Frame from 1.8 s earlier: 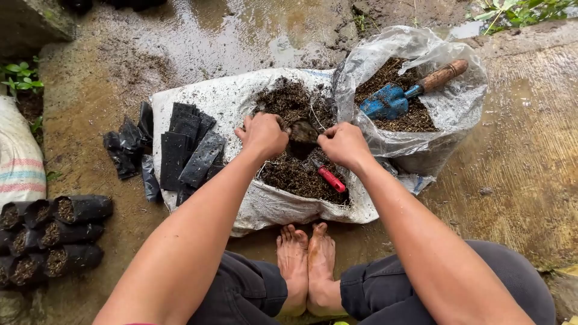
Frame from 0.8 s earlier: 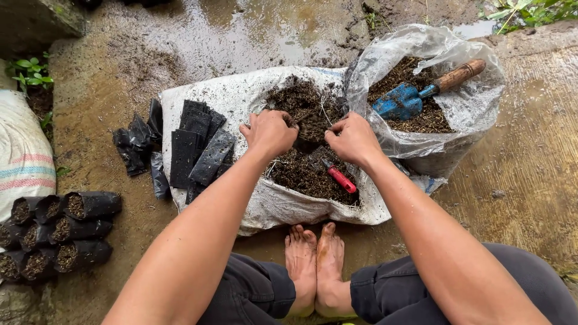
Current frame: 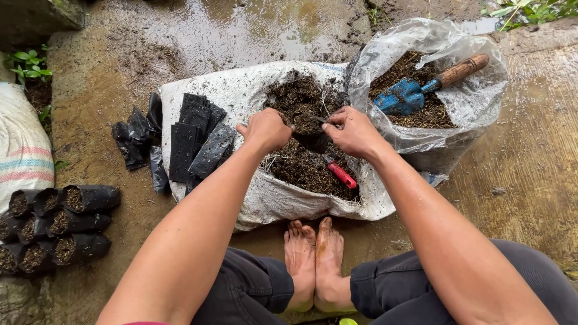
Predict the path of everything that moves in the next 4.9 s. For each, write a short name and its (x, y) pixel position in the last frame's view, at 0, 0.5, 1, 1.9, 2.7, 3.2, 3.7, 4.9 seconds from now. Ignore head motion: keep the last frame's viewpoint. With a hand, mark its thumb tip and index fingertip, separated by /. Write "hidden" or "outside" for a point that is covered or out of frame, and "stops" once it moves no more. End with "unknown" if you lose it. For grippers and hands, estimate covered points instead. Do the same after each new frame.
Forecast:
black plastic seedling bag: (310, 132) (317, 119) (305, 113) (310, 117) (326, 126) (320, 120) (318, 121) (84, 199)
left hand: (288, 131)/(284, 133) (303, 112)/(294, 104) (331, 138)/(294, 100) (323, 136)/(300, 103) (321, 102)/(303, 114) (304, 114)/(303, 130) (290, 121)/(301, 124) (55, 214)/(70, 187)
right hand: (330, 127)/(327, 129) (339, 114)/(340, 113) (323, 112)/(316, 113) (332, 112)/(332, 126) (342, 111)/(341, 119) (337, 113)/(337, 116) (334, 121)/(338, 115) (114, 182)/(124, 191)

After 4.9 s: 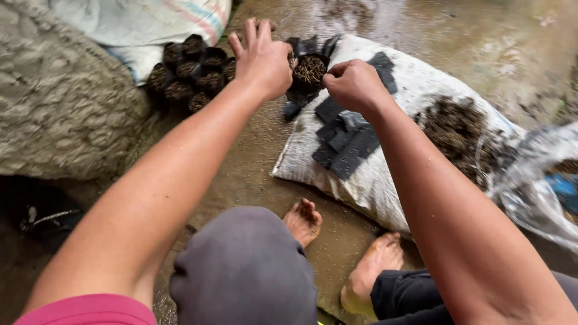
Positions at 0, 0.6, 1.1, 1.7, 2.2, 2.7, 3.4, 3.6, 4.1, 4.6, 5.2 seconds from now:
black plastic seedling bag: (308, 74) (247, 106) (241, 99) (239, 100) (241, 100) (239, 107) stops
black plastic seedling bag: (309, 46) (309, 46) (309, 46) (309, 46) (309, 46) (309, 46) (309, 46) (309, 46) (309, 46) (315, 53) (421, 61)
left hand: (274, 70)/(291, 58) (223, 104)/(228, 101) (217, 100)/(223, 101) (217, 97)/(220, 93) (227, 93)/(221, 98) (231, 94)/(223, 93) (416, 110)/(409, 107) (429, 134)/(445, 129) (343, 75)/(343, 61) (313, 67)/(311, 68) (388, 79)/(403, 75)
right hand: (332, 79)/(339, 91) (258, 103)/(259, 105) (248, 91)/(255, 91) (248, 96)/(245, 100) (244, 101)/(254, 107) (248, 102)/(257, 96) (469, 118)/(481, 112) (483, 161)/(470, 142) (426, 150)/(428, 133) (398, 131)/(400, 112) (427, 83)/(459, 48)

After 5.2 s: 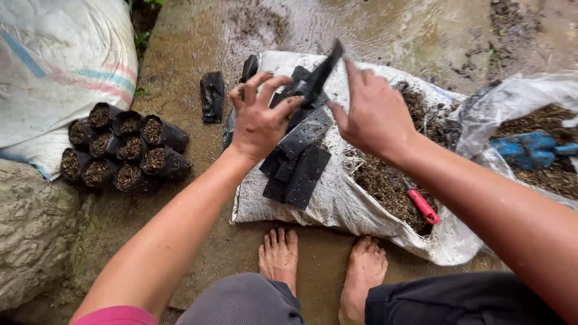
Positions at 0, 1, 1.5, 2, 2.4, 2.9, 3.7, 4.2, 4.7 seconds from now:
black plastic seedling bag: (321, 75) (489, 135) (500, 143) (459, 137) (460, 163) (439, 186) (419, 183) (420, 194) (421, 183)
left hand: (293, 104)/(304, 97) (498, 160)/(475, 114) (508, 138)/(478, 111) (536, 143)/(470, 114) (509, 134)/(461, 127) (441, 170)/(427, 172) (422, 184)/(404, 172) (422, 190)/(408, 187) (415, 196)/(404, 192)
right hand: (327, 104)/(347, 58) (494, 151)/(504, 135) (516, 160)/(522, 159) (472, 135)/(471, 122) (468, 144)/(478, 150) (478, 196)/(472, 197) (416, 193)/(414, 185) (432, 195)/(427, 190) (429, 198)/(432, 194)

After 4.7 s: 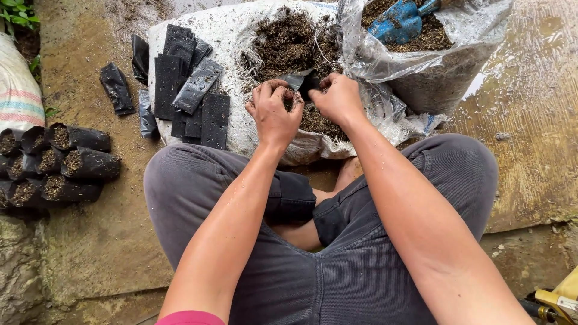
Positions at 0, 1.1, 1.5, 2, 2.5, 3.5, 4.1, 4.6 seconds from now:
black plastic seedling bag: (302, 85) (304, 95) (298, 93) (296, 96) (296, 93) (288, 88) (287, 90) (288, 85)
small trowel with red handle: hidden hidden hidden hidden hidden (323, 105) (328, 98) (317, 115)
left hand: (301, 98)/(292, 100) (299, 109)/(287, 108) (285, 104)/(271, 95) (288, 110)/(279, 97) (290, 107)/(278, 93) (279, 79)/(273, 85) (276, 80)/(272, 86) (277, 74)/(273, 83)
right hand: (313, 95)/(319, 92) (322, 98)/(317, 91) (316, 92)/(317, 89) (313, 98)/(310, 97) (313, 101)/(313, 99) (332, 115)/(340, 115) (332, 100)/(346, 102) (319, 114)/(326, 119)

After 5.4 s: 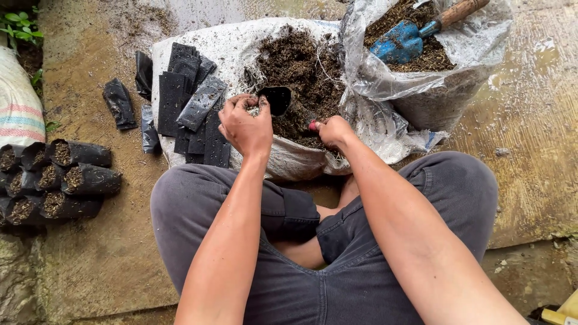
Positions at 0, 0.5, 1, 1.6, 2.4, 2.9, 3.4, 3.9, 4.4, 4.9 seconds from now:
black plastic seedling bag: (275, 100) (280, 100) (290, 92) (292, 99) (293, 102) (290, 117) (294, 119) (291, 114) stops
small trowel with red handle: (312, 125) (328, 103) (344, 91) (330, 103) (314, 88) (301, 107) (306, 106) (305, 103) (344, 85) (335, 86)
left hand: (261, 101)/(258, 106) (267, 104)/(264, 109) (281, 89)/(279, 98) (288, 109)/(290, 117) (288, 116)/(288, 123) (280, 120)/(279, 124) (282, 123)/(283, 132) (283, 126)/(274, 119) (272, 113)/(270, 122) (273, 113)/(272, 123)
right hand: (314, 129)/(317, 136) (330, 108)/(334, 111) (348, 95)/(353, 105) (332, 101)/(342, 112) (319, 95)/(317, 90) (307, 112)/(305, 107) (310, 114)/(310, 107) (308, 111)/(310, 102) (344, 88)/(350, 90) (338, 94)/(349, 89)

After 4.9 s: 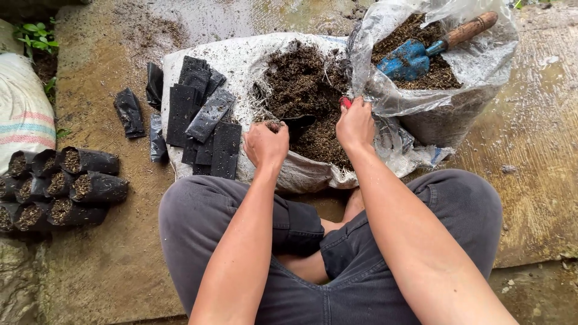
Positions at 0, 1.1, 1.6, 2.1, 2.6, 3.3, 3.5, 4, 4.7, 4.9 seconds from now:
small trowel with red handle: (343, 101) (321, 133) (315, 134) (320, 131) (338, 117) (339, 128) (341, 129) (342, 121) (325, 84) (328, 80)
left hand: (281, 126)/(280, 136) (287, 133)/(285, 141) (282, 130)/(280, 141) (284, 126)/(281, 145) (286, 123)/(285, 139) (287, 123)/(285, 142) (284, 125)/(284, 138) (291, 118)/(290, 130) (297, 130)/(291, 139) (293, 130)/(293, 137)
right hand: (345, 109)/(357, 104) (322, 138)/(325, 137) (326, 133)/(319, 141) (334, 130)/(328, 137) (351, 120)/(347, 126) (357, 128)/(354, 135) (350, 130)/(350, 138) (352, 120)/(355, 126) (309, 86)/(326, 93) (308, 79)/(325, 88)

